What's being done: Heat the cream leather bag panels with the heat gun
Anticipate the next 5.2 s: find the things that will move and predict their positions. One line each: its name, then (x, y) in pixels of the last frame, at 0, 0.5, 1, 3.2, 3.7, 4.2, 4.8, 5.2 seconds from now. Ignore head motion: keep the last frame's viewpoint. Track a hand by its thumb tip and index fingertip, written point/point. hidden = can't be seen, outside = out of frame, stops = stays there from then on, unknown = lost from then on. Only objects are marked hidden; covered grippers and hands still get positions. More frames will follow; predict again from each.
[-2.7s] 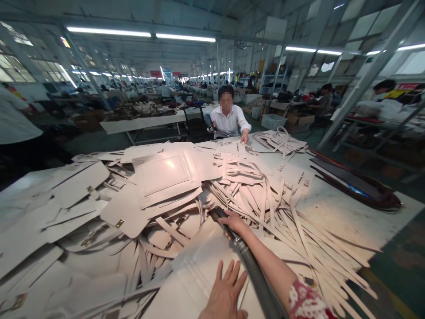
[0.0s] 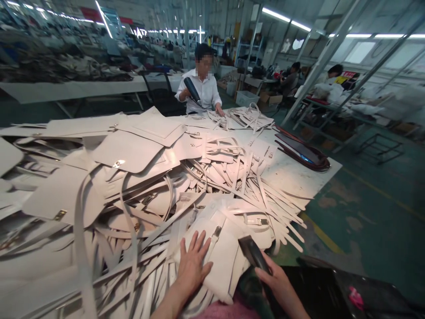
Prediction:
black heat gun with hose: (256, 259) (233, 228) (218, 218) (197, 233) (225, 204) (241, 256) (245, 251) (224, 271)
cream leather bag panel with zipper: (216, 253) (216, 253) (210, 257) (192, 254) (192, 259) (184, 255) (186, 259) (186, 251)
left hand: (204, 264)/(212, 240) (206, 280)/(216, 249) (181, 278)/(180, 257) (170, 254)/(173, 246) (168, 247)/(169, 243) (158, 247)/(158, 244) (163, 246)/(163, 243) (164, 237)/(164, 239)
right hand: (258, 265)/(258, 247) (234, 233)/(232, 219) (218, 223)/(220, 208) (197, 248)/(199, 225) (224, 203)/(224, 197) (248, 275)/(247, 248) (246, 251)/(245, 235) (233, 288)/(225, 257)

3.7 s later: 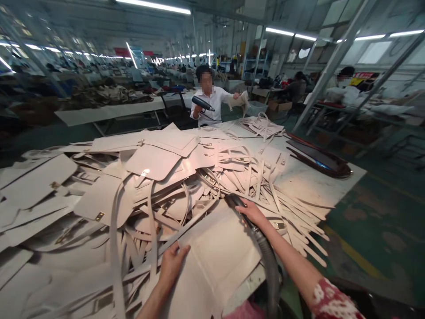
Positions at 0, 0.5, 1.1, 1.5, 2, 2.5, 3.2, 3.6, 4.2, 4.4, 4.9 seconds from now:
black heat gun with hose: (239, 208) (257, 259) (261, 255) (241, 271) (227, 291) (231, 301) (222, 290) (280, 234) (269, 233) (264, 224) (265, 225)
cream leather bag panel with zipper: (209, 261) (202, 257) (204, 261) (203, 253) (207, 255) (209, 256) (207, 256) (189, 222) (224, 234) (224, 237) (221, 232)
left hand: (188, 247)/(188, 243) (180, 245)/(179, 244) (183, 245)/(183, 244) (184, 237)/(183, 240) (184, 239)/(183, 242) (184, 240)/(182, 246) (187, 243)/(187, 241) (197, 209)/(198, 206) (243, 220)/(246, 222) (242, 214)/(245, 215) (239, 213)/(243, 211)
right hand: (238, 207)/(238, 202) (265, 278)/(263, 252) (261, 255)/(260, 240) (250, 288)/(241, 259) (236, 310)/(222, 279) (239, 317)/(225, 289) (239, 311)/(222, 280) (287, 256)/(284, 231) (283, 253)/(272, 226) (277, 248)/(268, 221) (276, 241)/(269, 216)

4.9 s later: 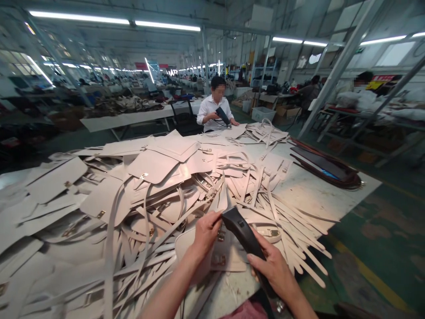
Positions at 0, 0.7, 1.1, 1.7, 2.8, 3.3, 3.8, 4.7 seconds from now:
black heat gun with hose: (243, 233) (255, 246) (255, 247) (235, 247) (198, 265) (202, 253) (203, 245) (268, 207)
cream leather bag panel with zipper: (205, 237) (225, 217) (220, 223) (215, 233) (221, 228) (222, 225) (225, 226) (213, 228)
left hand: (222, 220)/(227, 218) (235, 238)/(240, 230) (243, 255)/(245, 234) (238, 314)/(238, 270) (238, 314)/(241, 285) (240, 317)/(243, 277) (233, 300)/(235, 293) (200, 228)/(202, 228)
right hand: (249, 250)/(249, 225) (258, 255)/(257, 239) (253, 255)/(256, 239) (237, 256)/(238, 237) (203, 279)/(195, 265) (205, 263)/(197, 246) (208, 266)/(203, 239) (266, 203)/(266, 200)

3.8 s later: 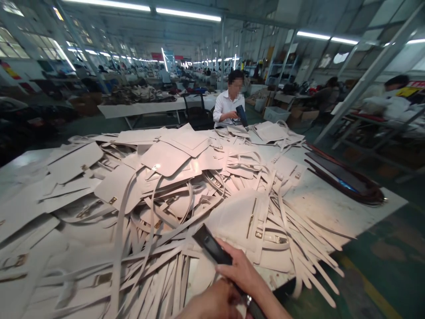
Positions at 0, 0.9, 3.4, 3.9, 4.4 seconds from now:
black heat gun with hose: (213, 247) (282, 215) hidden (297, 234) (266, 238)
cream leather bag panel with zipper: (234, 229) (218, 231) hidden hidden (233, 260)
left hand: (240, 308)/(241, 300) (210, 228)/(211, 228) unknown
right hand: (219, 271)/(213, 240) (281, 211)/(280, 207) unknown

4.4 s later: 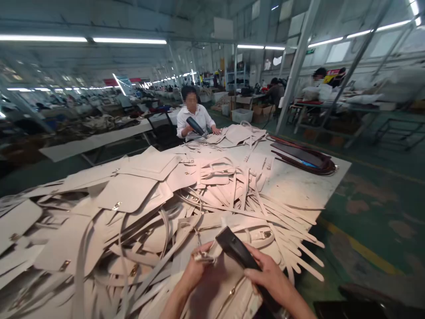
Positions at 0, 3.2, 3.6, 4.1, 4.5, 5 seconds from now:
black heat gun with hose: (237, 251) (231, 262) (230, 233) (231, 265) (215, 260) (167, 286)
cream leather bag panel with zipper: (219, 284) (152, 169) stops
left hand: (220, 259)/(224, 247) outside outside/(218, 317) outside/(222, 317) outside/(224, 318) outside
right hand: (247, 273)/(241, 242) (230, 267)/(229, 250) (228, 239)/(229, 229) (230, 267)/(230, 257) (214, 269)/(215, 253) (168, 296)/(167, 276)

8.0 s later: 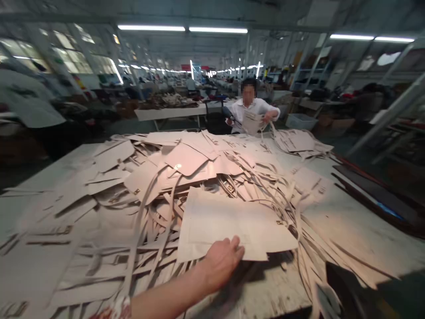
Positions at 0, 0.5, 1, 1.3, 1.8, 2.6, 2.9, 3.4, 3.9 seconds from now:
black heat gun with hose: hidden outside (264, 267) (278, 301) (273, 292) (265, 277) (265, 312) (242, 274) (232, 227)
cream leather bag panel with buckles: (232, 226) (233, 251) (222, 250) stops
left hand: (233, 257)/(240, 255) (230, 290)/(234, 292) (232, 287)/(232, 291) (235, 269)/(240, 263) (218, 263)/(225, 246) (220, 267)/(226, 250) (225, 279)/(229, 253) (224, 280)/(228, 251) (236, 312)/(238, 276)

